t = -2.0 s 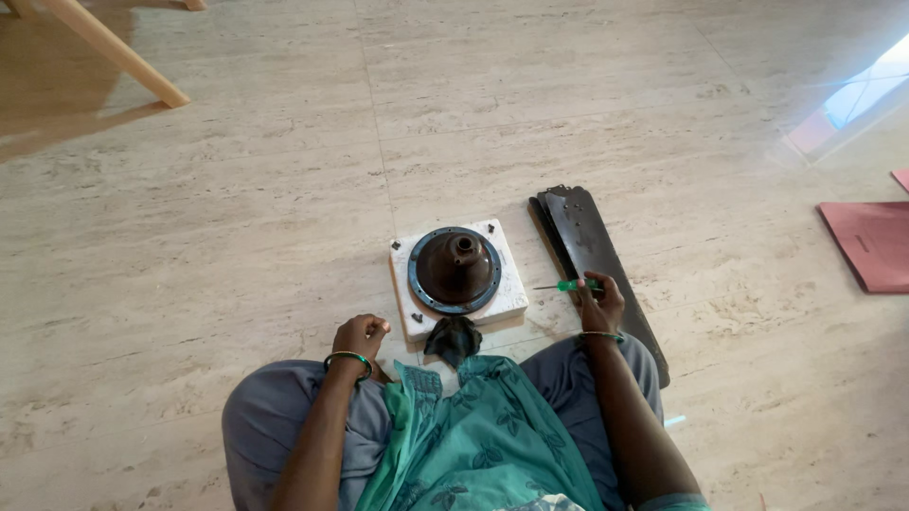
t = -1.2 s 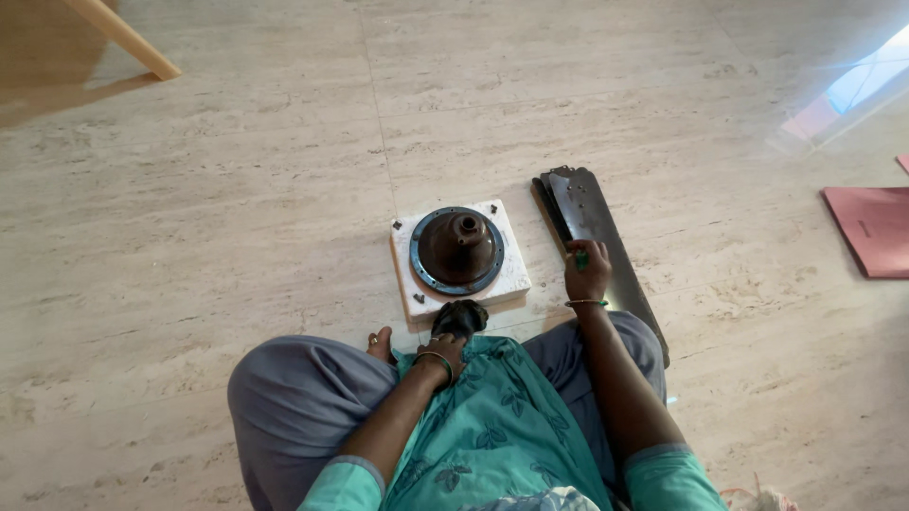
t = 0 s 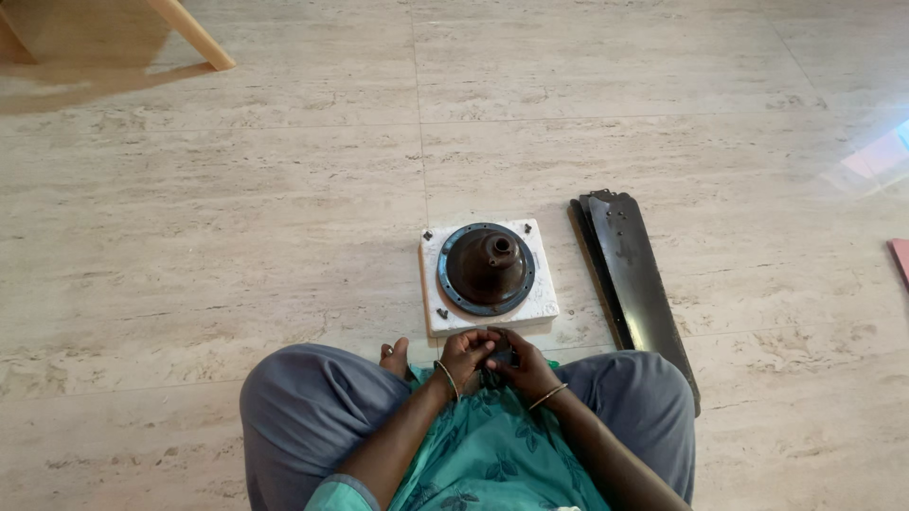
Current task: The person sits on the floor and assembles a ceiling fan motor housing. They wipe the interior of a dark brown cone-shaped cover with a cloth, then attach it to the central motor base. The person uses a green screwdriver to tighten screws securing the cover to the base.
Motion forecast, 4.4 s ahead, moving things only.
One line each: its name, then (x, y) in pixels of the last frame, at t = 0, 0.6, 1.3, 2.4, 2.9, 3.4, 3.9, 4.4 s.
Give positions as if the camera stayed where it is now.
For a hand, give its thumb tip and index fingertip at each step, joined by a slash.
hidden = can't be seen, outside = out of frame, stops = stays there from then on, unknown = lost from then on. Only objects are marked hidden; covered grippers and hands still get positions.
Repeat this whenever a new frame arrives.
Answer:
dark wiping cloth: (496, 358) (527, 283) (479, 321) (535, 269) (502, 235) (537, 264) (501, 325) (450, 291)
left hand: (491, 343)/(496, 335) (426, 316)/(423, 291) (467, 312)/(450, 264) (494, 300)/(495, 239) (499, 302)/(482, 250) (496, 299)/(477, 248) (450, 274)/(417, 242) (379, 290)/(374, 284)
right hand: (489, 362)/(492, 331) (535, 272)/(533, 253) (497, 330)/(479, 315) (535, 262)/(547, 262) (507, 236)/(498, 227) (534, 263)/(529, 257) (505, 335)/(496, 325) (446, 302)/(442, 292)

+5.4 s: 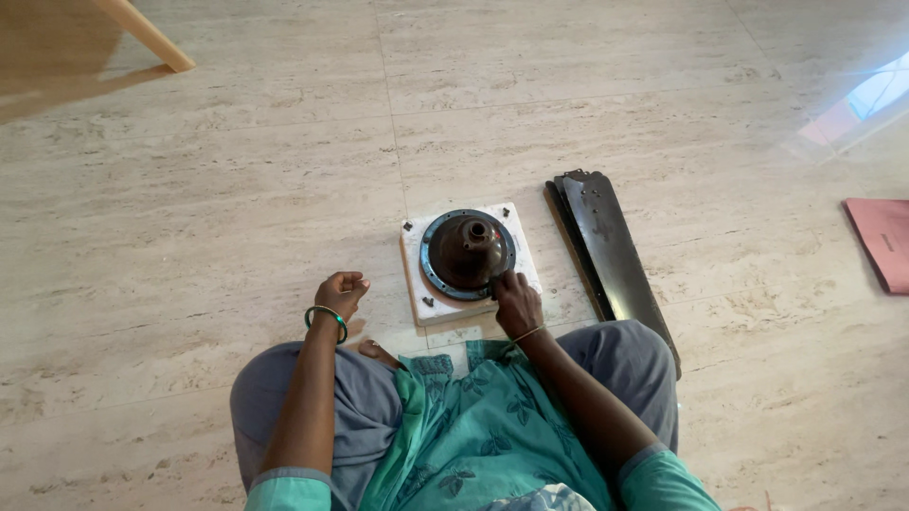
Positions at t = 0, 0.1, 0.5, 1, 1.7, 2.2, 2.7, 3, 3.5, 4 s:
dark wiping cloth: (497, 285) (488, 292) (503, 284) (521, 263) (494, 297) (504, 257) (481, 228) (457, 236) (442, 242) hidden
left hand: (369, 283)/(360, 279) (370, 282)/(363, 278) (375, 284)/(368, 276) (392, 299)/(386, 287) (389, 293)/(384, 283) (390, 288)/(380, 274) (388, 282)/(381, 273) (385, 279)/(378, 271) stops
right hand: (504, 299)/(494, 290) (500, 305)/(484, 295) (510, 294)/(499, 288) (534, 271)/(526, 258) (499, 292)/(505, 283) (506, 249)/(503, 243) (480, 224)/(473, 215) (463, 232)/(453, 227) (421, 267)/(418, 256) (422, 282)/(423, 280)

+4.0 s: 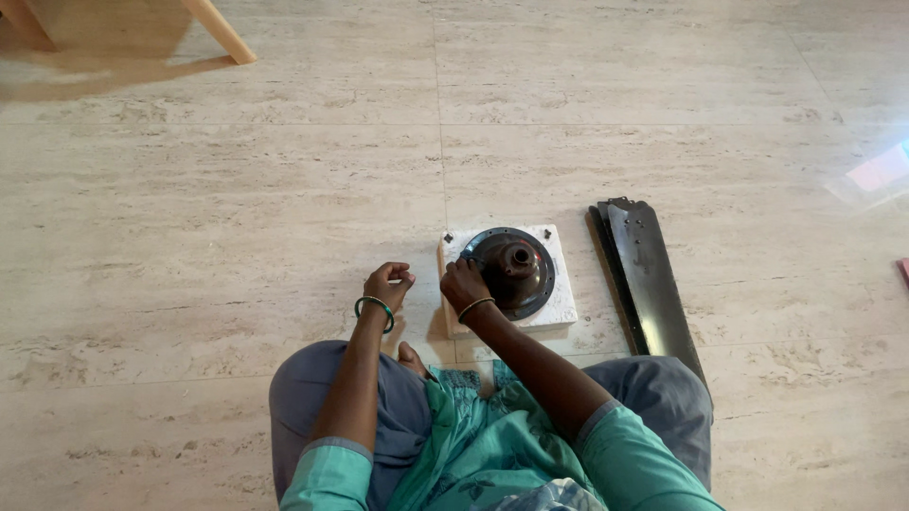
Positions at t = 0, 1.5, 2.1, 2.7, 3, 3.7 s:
dark wiping cloth: hidden (503, 324) (509, 322) (516, 320) (552, 296) (606, 303)
left hand: (412, 278)/(406, 268) (412, 281)/(405, 272) (413, 284)/(406, 275) (414, 283)/(408, 276) (412, 283)/(407, 274) (438, 289)/(423, 258)
right hand: (455, 284)/(456, 282) (515, 328)/(500, 317) (511, 326)/(500, 324) (521, 325)/(508, 319) (559, 295)/(550, 288) (625, 310)/(612, 294)

